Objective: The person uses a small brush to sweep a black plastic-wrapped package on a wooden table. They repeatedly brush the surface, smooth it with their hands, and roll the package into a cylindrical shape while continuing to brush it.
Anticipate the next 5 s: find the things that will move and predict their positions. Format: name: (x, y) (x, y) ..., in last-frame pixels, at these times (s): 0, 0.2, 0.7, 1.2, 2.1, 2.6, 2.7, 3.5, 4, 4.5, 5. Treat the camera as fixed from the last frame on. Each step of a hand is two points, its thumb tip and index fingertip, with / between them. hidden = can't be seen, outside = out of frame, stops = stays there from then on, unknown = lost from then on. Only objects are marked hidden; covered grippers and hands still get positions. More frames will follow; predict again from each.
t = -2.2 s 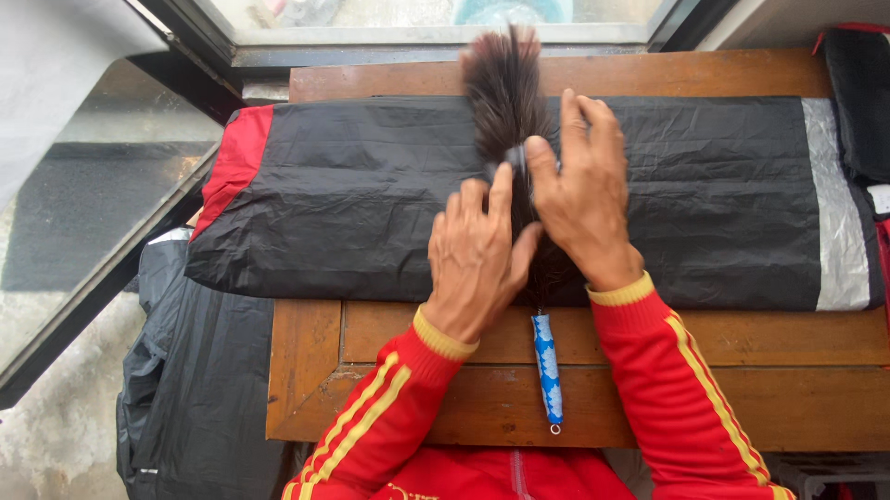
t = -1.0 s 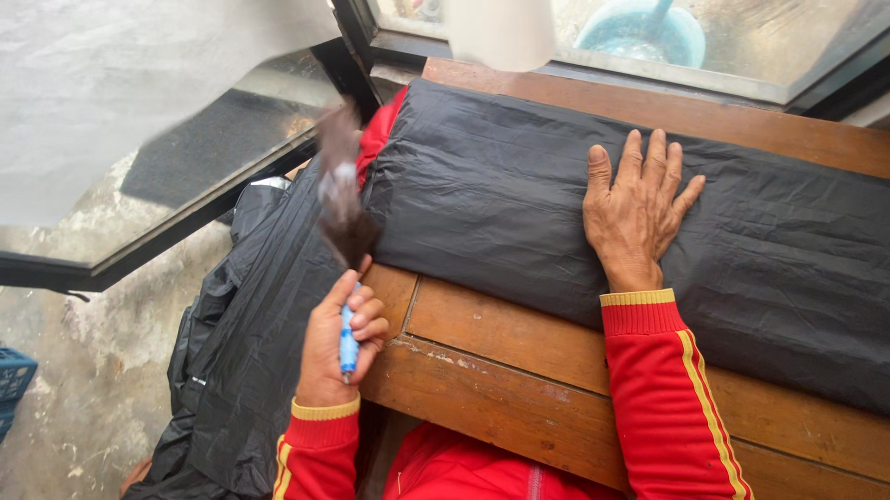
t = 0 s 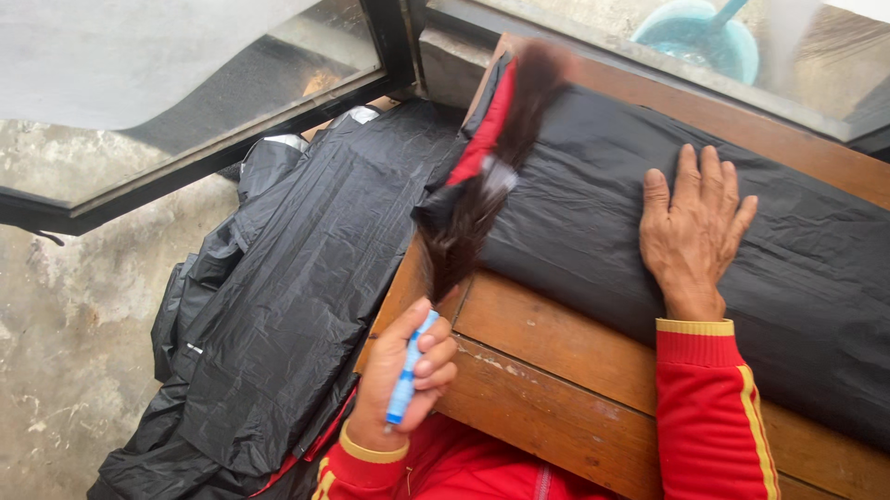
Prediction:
feather duster with blue handle: (466, 229) (443, 221) (492, 225) (567, 247) (753, 289) (881, 327) (887, 300) (859, 249) (859, 276) outside (866, 291)
black plastic garment with red and silver bands: (716, 257) (716, 257) (716, 257) (716, 257) (716, 257) (716, 257) (716, 257) (691, 297) (686, 323) (880, 157) (750, 214)
left hand: (426, 303)/(421, 333) (424, 295)/(419, 319) (440, 292)/(436, 319) (515, 313)/(507, 344) (758, 248)/(751, 213) (680, 247)/(699, 196) (672, 228)/(679, 188) (628, 209)/(641, 165) (608, 218)/(615, 197) (808, 63)/(856, 93) (569, 227)/(585, 232)
right hand: (653, 176)/(689, 151) (650, 175)/(684, 150) (654, 180)/(690, 150) (626, 206)/(642, 150) (764, 267)/(780, 230) (883, 306)/outside outside (802, 246)/(842, 220) (804, 281)/(824, 256) outside (851, 294)/(876, 275)

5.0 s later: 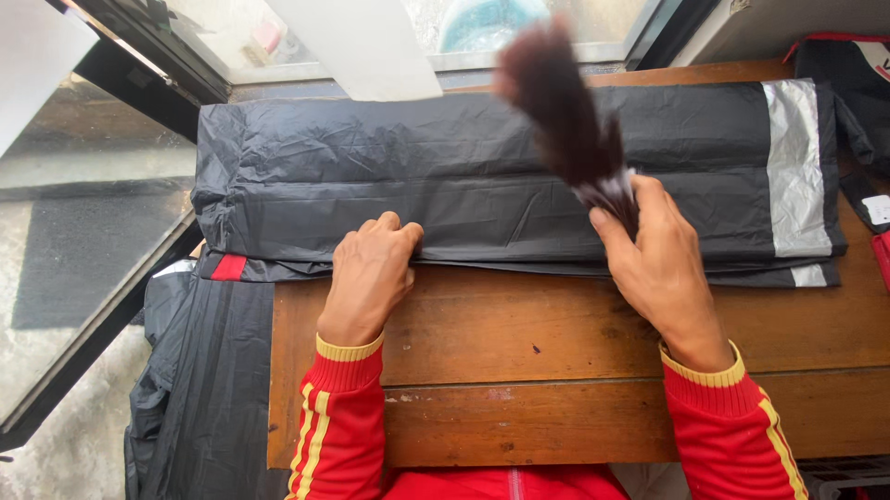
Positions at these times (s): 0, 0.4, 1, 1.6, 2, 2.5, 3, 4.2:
feather duster with blue handle: (615, 208) (529, 204) (521, 203) (641, 295) (533, 262) (376, 281) (461, 288) (704, 286)
black plastic garment with red and silver bands: (515, 181) (514, 185) (514, 185) (512, 178) (497, 178) (479, 183) (482, 191) (557, 192)
left hand: (385, 257)/(398, 255) (493, 274)/(489, 240) (459, 266)/(493, 230) (439, 233)/(470, 201) (454, 213)/(474, 198) (454, 212)/(468, 206) (457, 215)/(480, 200) (587, 234)/(595, 219)
right hand: (602, 217)/(618, 190) (517, 218)/(547, 160) (541, 288)/(534, 226) (723, 349)/(686, 314) (589, 268)/(546, 239) (450, 283)/(462, 285) (512, 292)/(479, 273) (703, 350)/(695, 300)

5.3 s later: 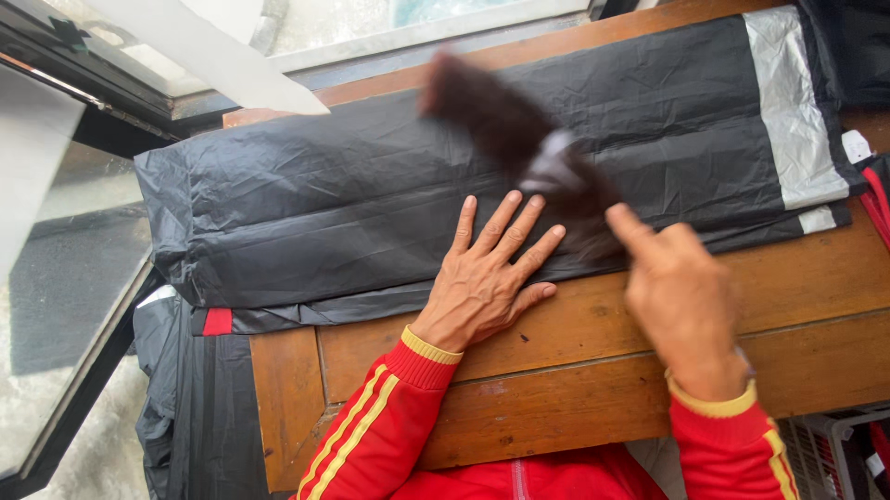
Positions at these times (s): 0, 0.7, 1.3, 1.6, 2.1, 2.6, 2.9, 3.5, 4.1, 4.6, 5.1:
feather duster with blue handle: (584, 201) (700, 160) (883, 164) (808, 140) stops
black plastic garment with red and silver bands: (501, 181) (501, 181) (490, 184) (503, 201) (503, 247) (501, 258) (488, 263) (480, 265) (377, 206) (344, 219) (366, 199)
left hand: (555, 287)/(562, 230) (553, 273)/(555, 241) (552, 257)/(536, 255) (559, 274)/(531, 282) (284, 388)/(308, 354) (298, 246)/(294, 249) (368, 224)/(343, 235) (340, 213)/(311, 243) (445, 160)/(440, 132) (439, 171)/(434, 131) (461, 163)/(450, 119)
right hand: (644, 250)/(615, 211) (738, 228)/(729, 178) (832, 257)/(866, 182) (631, 237)/(603, 223) (675, 261)/(632, 272) (563, 208)/(587, 184) (553, 214)/(586, 187) (557, 190)/(597, 190) (452, 128)/(488, 133) (442, 187)/(447, 138) (546, 139)/(583, 82)

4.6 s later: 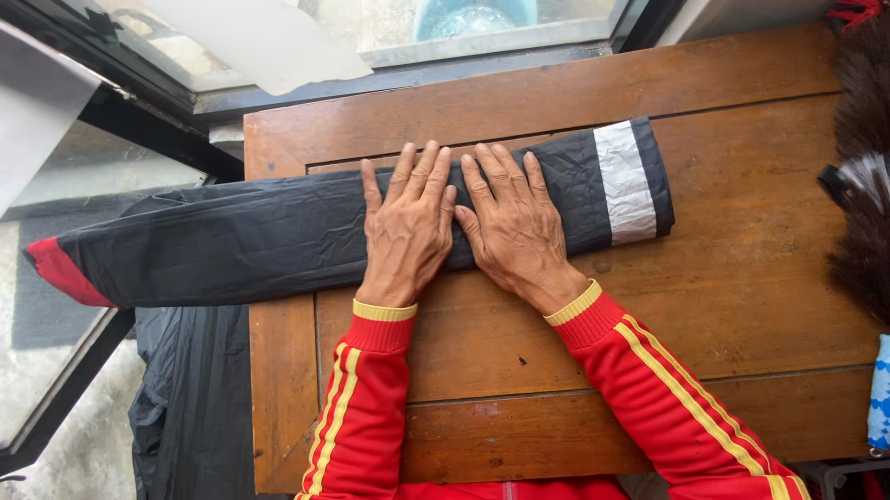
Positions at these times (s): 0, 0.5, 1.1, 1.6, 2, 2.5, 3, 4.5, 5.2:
black plastic garment with red and silver bands: (355, 229) (378, 211) (399, 207) (406, 203) (462, 186) (484, 183) (515, 175) (481, 175) (481, 175)
left hand: (452, 189)/(450, 150) (474, 183)/(467, 139) (481, 185)/(473, 139) (477, 186)/(478, 139) (472, 177)/(464, 131) (483, 178)/(472, 134) (453, 166)/(434, 125) (321, 173)/(314, 143) (308, 170)/(310, 144)
right hand: (454, 206)/(463, 158) (560, 166)/(601, 114) (518, 198)/(565, 126) (453, 239)/(476, 160) (592, 187)/(626, 124) (467, 223)/(489, 154) (453, 198)/(475, 136) (378, 219)/(399, 152) (432, 206)/(466, 140)

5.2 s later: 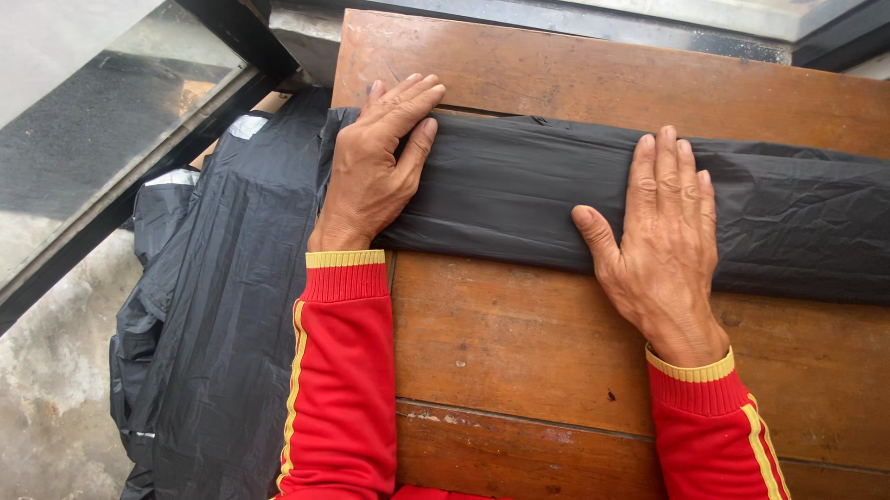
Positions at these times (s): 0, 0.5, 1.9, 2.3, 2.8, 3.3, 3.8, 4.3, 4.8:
feather duster with blue handle: outside outside outside outside outside outside outside outside (762, 263)
black plastic garment with red and silver bands: (723, 215) (723, 215) (634, 211) (618, 205) (539, 195) (479, 198) stops
left hand: (431, 123)/(444, 90) (433, 124)/(453, 98) (634, 173)/(646, 138) (629, 174)/(644, 140) (674, 200)/(724, 165) (760, 271)/(791, 223) (813, 276)/(840, 217) outside (760, 255)/(787, 202)
right hand: (578, 211)/(647, 141) (538, 227)/(595, 147) (666, 250)/(731, 161) (822, 217)/outside (769, 224)/(842, 177) (881, 312)/outside outside outside (838, 453)/outside

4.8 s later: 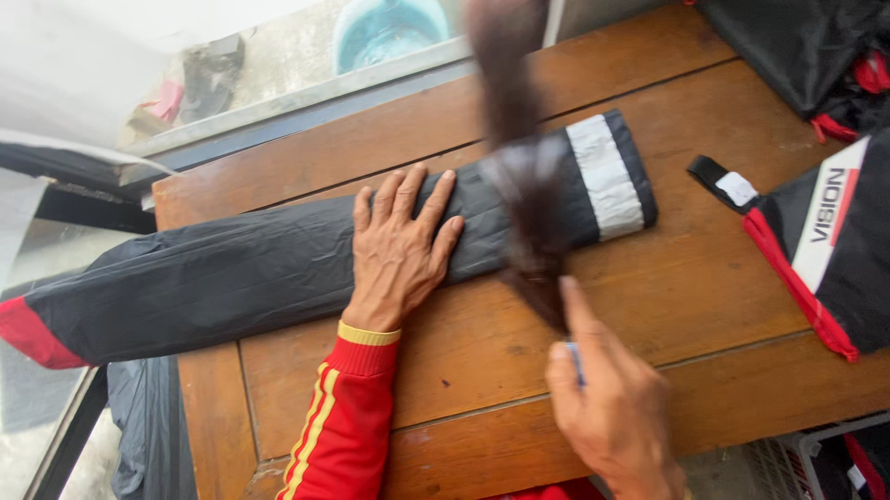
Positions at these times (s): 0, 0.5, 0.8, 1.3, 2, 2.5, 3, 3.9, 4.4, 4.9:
feather duster with blue handle: (533, 215) (557, 212) (431, 245) (443, 245) (475, 249) (474, 264) (553, 230) (529, 214) (535, 206) (659, 183)
black plastic garment with red and silver bands: (327, 257) (327, 257) (327, 257) (327, 257) (327, 257) (327, 271) (353, 273) (369, 261) (446, 227) (427, 221)
left hand: (458, 220)/(450, 175) (397, 221)/(391, 179) (386, 239)/(395, 208) (389, 228)/(385, 222) (389, 223)/(377, 178) (417, 248)/(422, 228) (403, 229)/(399, 201) (385, 209)/(383, 178) (383, 225)/(376, 187) (380, 219)/(370, 176)
right hand: (561, 351)/(570, 282) (567, 287)/(565, 247) (459, 319)/(429, 268) (470, 317)/(448, 273) (505, 333)/(482, 281) (503, 349)/(475, 297) (557, 333)/(545, 281) (529, 301)/(516, 244) (522, 298)/(509, 247) (638, 264)/(637, 222)

